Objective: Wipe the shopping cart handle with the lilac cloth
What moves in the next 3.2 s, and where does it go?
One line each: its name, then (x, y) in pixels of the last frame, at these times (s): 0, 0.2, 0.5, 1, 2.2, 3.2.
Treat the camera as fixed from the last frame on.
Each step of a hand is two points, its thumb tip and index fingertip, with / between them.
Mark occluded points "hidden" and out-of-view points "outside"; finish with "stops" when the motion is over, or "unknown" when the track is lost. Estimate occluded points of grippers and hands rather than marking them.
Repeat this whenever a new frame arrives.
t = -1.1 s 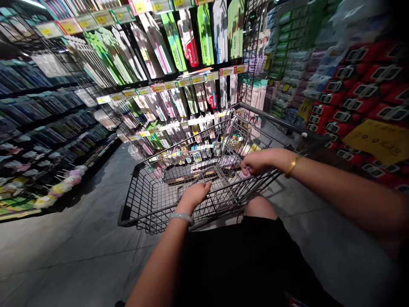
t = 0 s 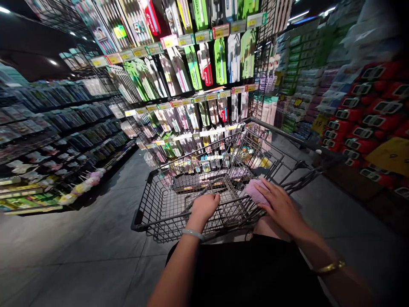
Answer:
lilac cloth: (256, 191) (243, 195) (242, 195) (224, 203) (215, 208) (208, 211)
left hand: (219, 193)/(216, 203) (218, 193)/(216, 203) (217, 194)/(215, 203) (198, 202)/(195, 212) (214, 215)/(212, 201) (202, 221)/(203, 203)
right hand: (259, 200)/(253, 185) (244, 200)/(238, 192) (242, 193)/(240, 191) (222, 198)/(224, 198) (223, 189)/(230, 195) (225, 189)/(231, 196)

